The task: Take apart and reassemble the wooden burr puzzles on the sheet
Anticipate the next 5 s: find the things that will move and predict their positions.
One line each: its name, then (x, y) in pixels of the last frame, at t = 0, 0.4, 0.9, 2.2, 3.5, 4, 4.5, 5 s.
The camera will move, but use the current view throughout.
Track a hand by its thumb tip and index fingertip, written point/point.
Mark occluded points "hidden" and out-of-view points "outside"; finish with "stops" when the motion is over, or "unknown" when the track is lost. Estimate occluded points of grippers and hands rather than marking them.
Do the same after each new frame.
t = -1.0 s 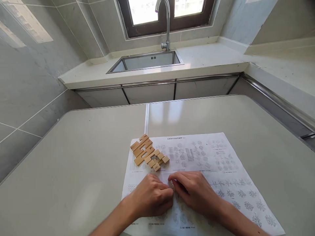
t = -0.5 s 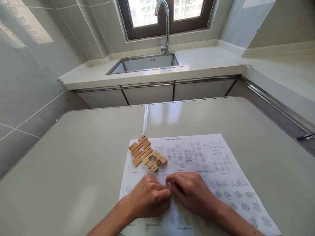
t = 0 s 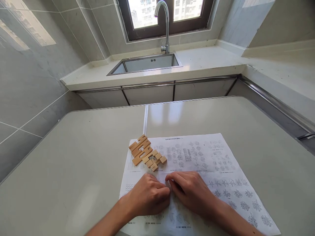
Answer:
flat brown slotted puzzle plank: (142, 156) (142, 156) (142, 156) (142, 156) (142, 154) (141, 152) (167, 150) (208, 168)
flat brown notched puzzle plank: (141, 149) (141, 149) (141, 149) (141, 149) (144, 146) (142, 142) (165, 139) (200, 155)
flat brown C-shaped puzzle plank: (137, 143) (137, 143) (137, 143) (137, 143) (142, 140) (140, 138) (164, 134) (213, 148)
left hand: (164, 192)/(158, 202) (164, 192)/(158, 203) (163, 192)/(157, 203) (165, 193)/(158, 205) (142, 153)/(137, 150) (140, 152)/(135, 146) (165, 152)/(158, 144) (208, 161)/(205, 148)
right hand: (172, 181)/(168, 185) (172, 180)/(168, 185) (172, 180)/(168, 185) (172, 180)/(167, 185) (175, 180)/(168, 183) (175, 180)/(169, 183) (181, 171)/(175, 148) (204, 142)/(202, 143)

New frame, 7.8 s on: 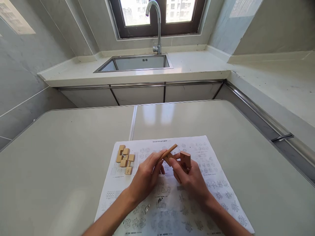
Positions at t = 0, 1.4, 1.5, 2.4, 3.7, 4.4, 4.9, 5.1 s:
flat brown slotted puzzle plank: (168, 151) (162, 146) (163, 146) (164, 148) (170, 155) stops
flat brown notched puzzle plank: (170, 160) (168, 155) (166, 154) (166, 153) (163, 151) stops
left hand: (161, 162)/(169, 150) (155, 157)/(161, 143) (157, 159)/(163, 144) (158, 159)/(165, 144) (164, 166)/(166, 162) (163, 165)/(166, 158) stops
right hand: (169, 158)/(173, 167) (173, 158)/(177, 168) stops

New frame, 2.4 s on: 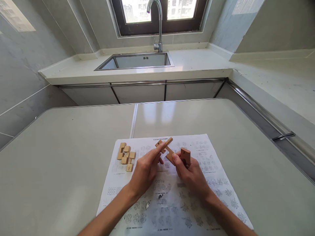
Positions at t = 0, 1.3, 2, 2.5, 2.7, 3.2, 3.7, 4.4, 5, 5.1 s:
flat brown slotted puzzle plank: (164, 146) (170, 152) (169, 153) (168, 154) (169, 154) (174, 155) (172, 165) (163, 158) (164, 163) (164, 163)
flat brown notched puzzle plank: (167, 151) (164, 148) (164, 148) (163, 148) (163, 148) (167, 145) (166, 162) (158, 153) (161, 155) (161, 155)
flat brown C-shaped puzzle plank: (186, 156) (185, 157) (184, 157) (184, 157) (185, 157) (187, 152) (177, 157) (187, 164) (176, 161) (175, 162)
left hand: (159, 156)/(166, 142) (164, 163)/(166, 160) (163, 162)/(166, 156) (163, 162)/(166, 157) (163, 162)/(167, 156) (157, 157)/(159, 153) (162, 156)/(166, 160) (158, 147)/(158, 158) (163, 151)/(159, 161) (163, 151)/(159, 162)
right hand: (173, 154)/(178, 166) (172, 155)/(179, 167) (172, 155)/(176, 166) (172, 155)/(177, 167) (173, 155)/(178, 167) (177, 152)/(183, 168) (171, 163)/(174, 175) (182, 147)/(175, 157) (179, 153)/(178, 155) (178, 155)/(177, 156)

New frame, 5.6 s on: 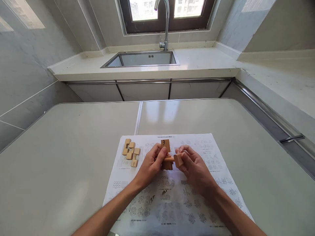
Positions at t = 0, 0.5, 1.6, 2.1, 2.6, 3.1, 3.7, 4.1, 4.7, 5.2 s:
flat brown slotted puzzle plank: (168, 159) hidden (164, 160) (169, 161) (169, 165) (169, 168) (174, 168) (175, 169) (175, 166) (186, 140)
flat brown notched puzzle plank: (166, 151) (167, 149) (164, 150) (163, 154) (161, 157) (163, 159) (166, 160) (168, 161) (170, 162) (186, 139)
flat brown C-shaped puzzle plank: (179, 160) (178, 160) (174, 160) (165, 163) (162, 166) (158, 168) (163, 170) (163, 171) (163, 167) (186, 138)
left hand: (168, 148)/(163, 158) (168, 148)/(165, 157) (165, 147)/(162, 157) (159, 145)/(167, 146) (153, 144)/(165, 150) (154, 145)/(167, 151) (182, 185)/(170, 148) (182, 187)/(171, 149) (183, 183)/(172, 152) (173, 155)/(168, 142)
right hand: (181, 152)/(180, 155) (177, 156)/(179, 156) (180, 151)/(176, 159) (173, 155)/(171, 163) (170, 158)/(169, 165) (167, 159)/(167, 166) (170, 160)/(174, 165) (170, 160)/(172, 166) (173, 157)/(174, 164) (188, 145)/(189, 144)

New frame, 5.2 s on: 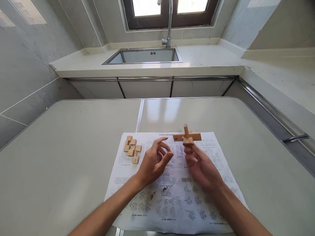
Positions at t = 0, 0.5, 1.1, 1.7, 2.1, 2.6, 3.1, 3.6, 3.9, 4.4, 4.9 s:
flat brown slotted puzzle plank: (187, 138) (202, 133) (208, 133) (210, 130) stops
flat brown notched puzzle plank: (187, 137) (202, 133) (208, 133) (210, 130) stops
flat brown C-shaped puzzle plank: (187, 136) (202, 133) (208, 133) (210, 130) stops
pale notched wooden block: (127, 144) (127, 144) (127, 144) (127, 144) (127, 144) (127, 150) (129, 150) (143, 158) (150, 156) (160, 154) (157, 154)
pale notched wooden block: (132, 147) (132, 147) (132, 147) (132, 147) (132, 147) (133, 151) (133, 152) (147, 157) (155, 156) (168, 153) (164, 145)
pale notched wooden block: (137, 155) (137, 155) (137, 155) (137, 155) (137, 155) (138, 155) (139, 152) (153, 156) (172, 155) (174, 151) (175, 151)
left hand: (174, 152)/(170, 139) (174, 152)/(173, 145) (175, 153)/(174, 150) (176, 156)/(176, 156) (173, 157)/(176, 154) (142, 163)/(140, 137) (144, 163)/(143, 143) (161, 170)/(155, 148) (181, 167)/(172, 149) (170, 172)/(168, 143) (165, 170)/(159, 144)
right hand: (190, 142)/(190, 142) (200, 137)/(201, 137) (207, 137)/(207, 139) (183, 146)/(189, 156) (179, 150)/(188, 160) (178, 153)/(188, 162) (177, 155)/(186, 164) (175, 154)/(183, 163) (179, 151)/(186, 160) (174, 155)/(180, 160) (173, 157)/(175, 157)

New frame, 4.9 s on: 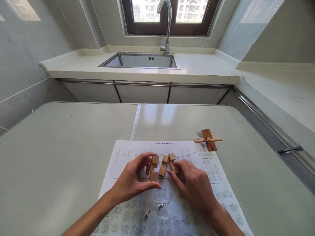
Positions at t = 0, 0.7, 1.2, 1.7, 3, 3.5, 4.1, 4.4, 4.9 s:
pale notched wooden block: (154, 168) (156, 177) (158, 177) (158, 179) (158, 178) (150, 161) (151, 163) (151, 164) (153, 169)
pale notched wooden block: (174, 164) (161, 174) (160, 173) (160, 172) (159, 172) (150, 155) (153, 158) (153, 158) (153, 162)
left hand: (163, 188)/(156, 156) (162, 194)/(161, 161) (161, 198)/(162, 163) (161, 201)/(163, 165) (161, 200)/(162, 166) (156, 174)/(150, 151) (157, 176)/(151, 152) (158, 177)/(152, 153) (159, 187)/(155, 156)
right hand: (171, 171)/(174, 171) (167, 178)/(166, 173) (165, 177)/(165, 173) (165, 176)/(167, 172) (168, 170)/(167, 171) (167, 172)/(165, 171) (164, 176)/(163, 165) (165, 175)/(163, 169) (168, 177)/(168, 166)

